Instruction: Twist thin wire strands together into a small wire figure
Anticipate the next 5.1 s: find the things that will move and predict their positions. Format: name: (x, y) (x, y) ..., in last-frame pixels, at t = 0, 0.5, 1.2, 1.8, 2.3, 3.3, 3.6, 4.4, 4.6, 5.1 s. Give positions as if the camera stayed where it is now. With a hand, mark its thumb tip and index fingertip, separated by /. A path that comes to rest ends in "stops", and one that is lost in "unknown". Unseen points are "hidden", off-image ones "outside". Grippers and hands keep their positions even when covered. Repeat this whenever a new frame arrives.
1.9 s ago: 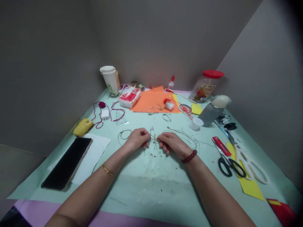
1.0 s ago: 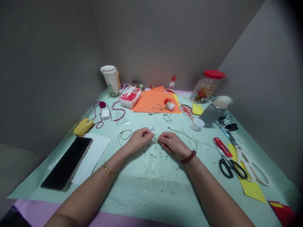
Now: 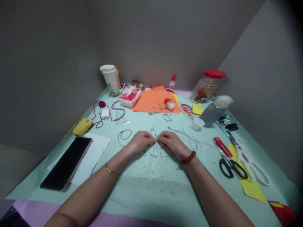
left hand: (155, 140)/(153, 142) (152, 138)/(151, 140) (154, 136)/(151, 140) (156, 137)/(153, 141) (156, 138)/(153, 142) (156, 138)/(153, 141) (155, 137)/(153, 140) (152, 137)/(150, 140) (151, 137)/(149, 140) (148, 134)/(152, 133)
right hand: (158, 139)/(160, 142) (159, 137)/(160, 141) (158, 137)/(158, 140) (159, 138)/(160, 140) (155, 148)/(157, 152) (164, 143)/(163, 141) (157, 137)/(156, 138) (159, 138)/(159, 141) stops

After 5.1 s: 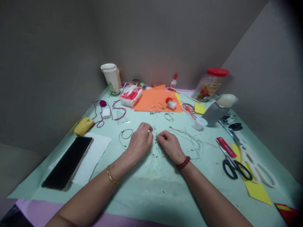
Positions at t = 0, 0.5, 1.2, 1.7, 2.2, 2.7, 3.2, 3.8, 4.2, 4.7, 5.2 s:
left hand: (150, 134)/(153, 132) (152, 138)/(154, 137) (153, 139)/(155, 141) (155, 138)/(153, 141) (156, 138)/(155, 142) (158, 139)/(155, 141) (157, 138)/(155, 142) (156, 139)/(155, 142) stops
right hand: (160, 137)/(159, 141) (160, 137)/(159, 141) (159, 137)/(159, 141) (166, 137)/(163, 137) (160, 145)/(160, 149) (157, 153)/(158, 157) (163, 139)/(160, 138) (161, 139)/(159, 141) stops

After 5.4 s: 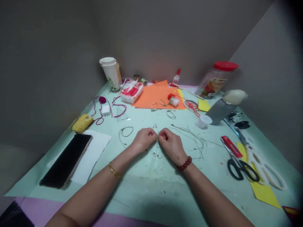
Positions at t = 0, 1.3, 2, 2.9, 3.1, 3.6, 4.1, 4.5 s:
right hand: (161, 137)/(160, 138) (162, 136)/(160, 139) (162, 136)/(160, 138) (162, 136)/(159, 140) (162, 136)/(160, 139) (160, 143)/(162, 148) (160, 148)/(163, 154) (159, 154)/(166, 161)

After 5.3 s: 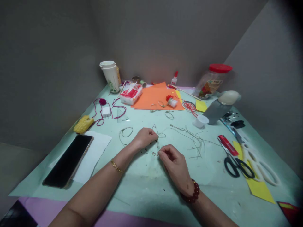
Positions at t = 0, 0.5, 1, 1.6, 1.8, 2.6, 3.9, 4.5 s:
right hand: (161, 151)/(161, 156) (157, 153)/(161, 161) (157, 155)/(160, 163) (156, 155)/(160, 162) (156, 155)/(160, 163) (165, 155)/(167, 161) (162, 138)/(162, 141) (162, 136)/(159, 139)

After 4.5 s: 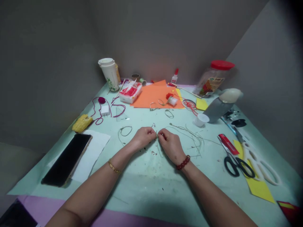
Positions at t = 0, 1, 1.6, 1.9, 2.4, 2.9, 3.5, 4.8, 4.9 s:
thin green wire strands with beads: (157, 136) (159, 136) (158, 136) (158, 136) (157, 137) (159, 137) (159, 137) (161, 141) (161, 141)
left hand: (156, 136)/(155, 138) (159, 136)/(154, 139) (159, 136)/(155, 139) (159, 133)/(156, 137) (158, 137)/(152, 139) (156, 134)/(157, 136) (154, 133)/(155, 135) (164, 141)/(159, 142) (163, 140)/(159, 142)
right hand: (161, 135)/(158, 139) (162, 135)/(164, 138) (162, 135)/(164, 138) (161, 136)/(161, 137) (161, 137)/(162, 139) stops

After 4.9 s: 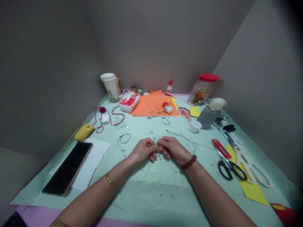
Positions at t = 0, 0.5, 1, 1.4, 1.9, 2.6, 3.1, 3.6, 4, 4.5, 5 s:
left hand: (160, 146)/(156, 148) (160, 146)/(155, 144) (159, 144)/(156, 147) (157, 145)/(155, 146) (157, 145)/(155, 147) (157, 144)/(155, 147) (157, 144)/(155, 146) (156, 145)/(154, 147) (154, 143)/(153, 146) (154, 144)/(153, 146) (154, 136)/(156, 145)
right hand: (158, 142)/(160, 146) (158, 146)/(159, 146) (158, 144)/(161, 148) (160, 143)/(161, 147) (161, 136)/(159, 145) (158, 145)/(159, 148) stops

